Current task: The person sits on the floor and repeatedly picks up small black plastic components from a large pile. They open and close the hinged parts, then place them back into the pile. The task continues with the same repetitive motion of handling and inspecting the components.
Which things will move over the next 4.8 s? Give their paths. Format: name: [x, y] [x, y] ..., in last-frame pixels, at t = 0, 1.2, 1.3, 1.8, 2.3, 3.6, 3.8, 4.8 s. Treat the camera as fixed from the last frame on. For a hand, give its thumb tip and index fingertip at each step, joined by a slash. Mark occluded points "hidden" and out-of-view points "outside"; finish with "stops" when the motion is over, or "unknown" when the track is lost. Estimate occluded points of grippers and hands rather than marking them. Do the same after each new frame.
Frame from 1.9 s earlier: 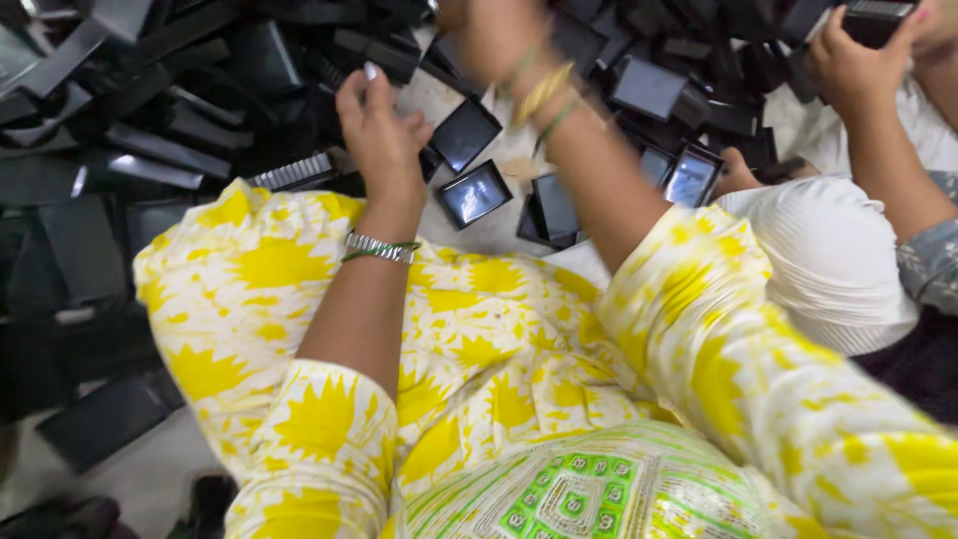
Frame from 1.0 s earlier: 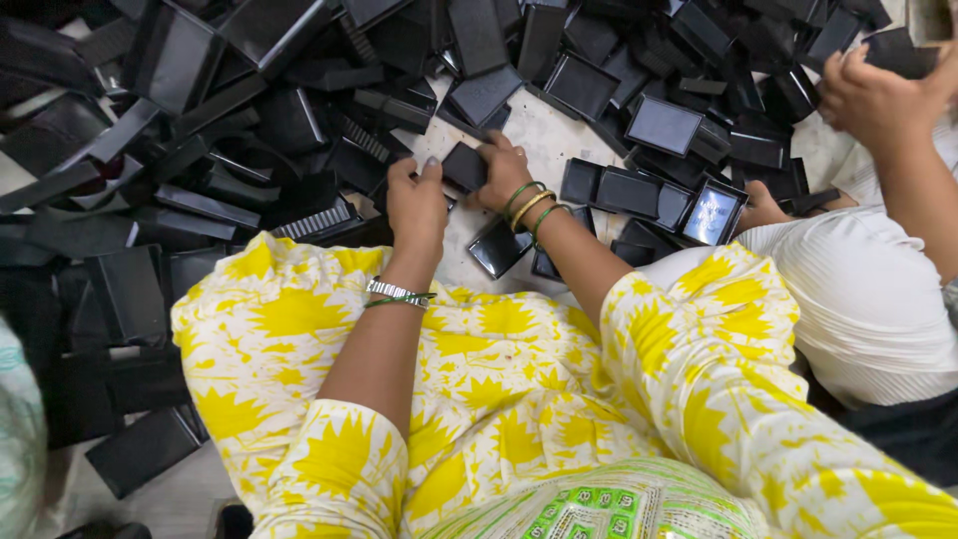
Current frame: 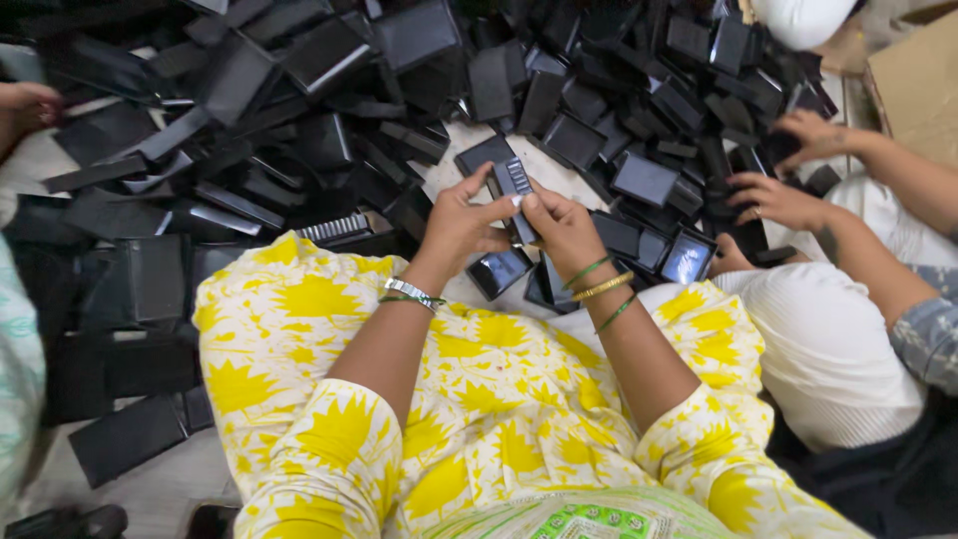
small black plastic tray: hidden hidden hidden [439, 249] [460, 213] [494, 183] [495, 190] hidden
ribbed black plastic case: hidden hidden hidden hidden [512, 119] [527, 174] [510, 183] hidden
left hand: [512, 202]/[493, 165] [433, 171]/[426, 162] [425, 176]/[418, 168] [427, 184]/[412, 171] [486, 192]/[477, 195] [496, 184]/[483, 142] [505, 196]/[489, 151] [445, 146]/[446, 145]

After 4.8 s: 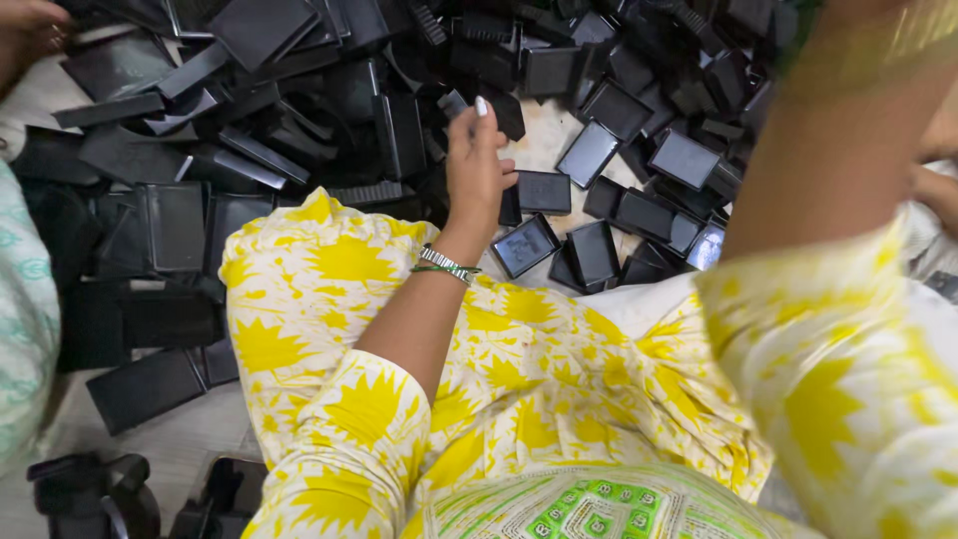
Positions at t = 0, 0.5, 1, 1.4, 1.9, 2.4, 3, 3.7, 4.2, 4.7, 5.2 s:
ribbed black plastic case: [457, 109] [468, 120] [478, 124] stops
ribbed black plastic case: hidden hidden hidden [542, 116] [560, 105] [560, 101] [569, 198] [577, 159] [563, 162] hidden hidden
small black plastic tray: hidden hidden hidden hidden hidden hidden [536, 154] [555, 173] [545, 169] hidden hidden
left hand: [487, 109]/[483, 108] [481, 125]/[457, 116] [476, 137]/[454, 120] [472, 137]/[449, 121] [485, 143]/[469, 128] [489, 147]/[479, 135] [552, 170]/[560, 203] [558, 172]/[547, 127] [538, 144]/[545, 124] [446, 99]/[431, 98] [451, 113]/[424, 110]

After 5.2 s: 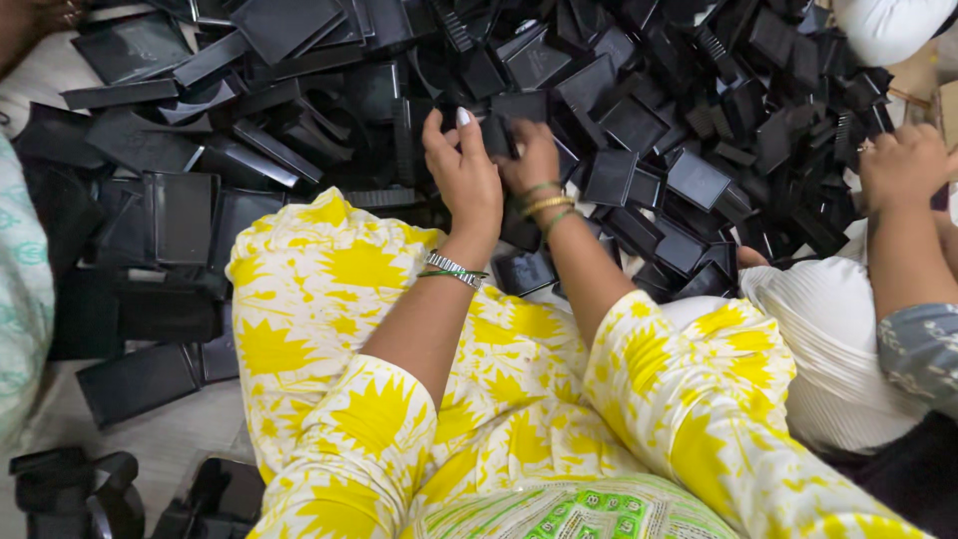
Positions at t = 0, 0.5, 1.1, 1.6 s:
ribbed black plastic case: [491, 135] [550, 189] [601, 147] [559, 179]
left hand: [467, 120]/[439, 115] [528, 145]/[540, 141] [549, 174]/[516, 138] [554, 194]/[536, 142]
right hand: [481, 153]/[507, 114] [561, 200]/[558, 169] [595, 183]/[608, 152] [571, 196]/[557, 167]

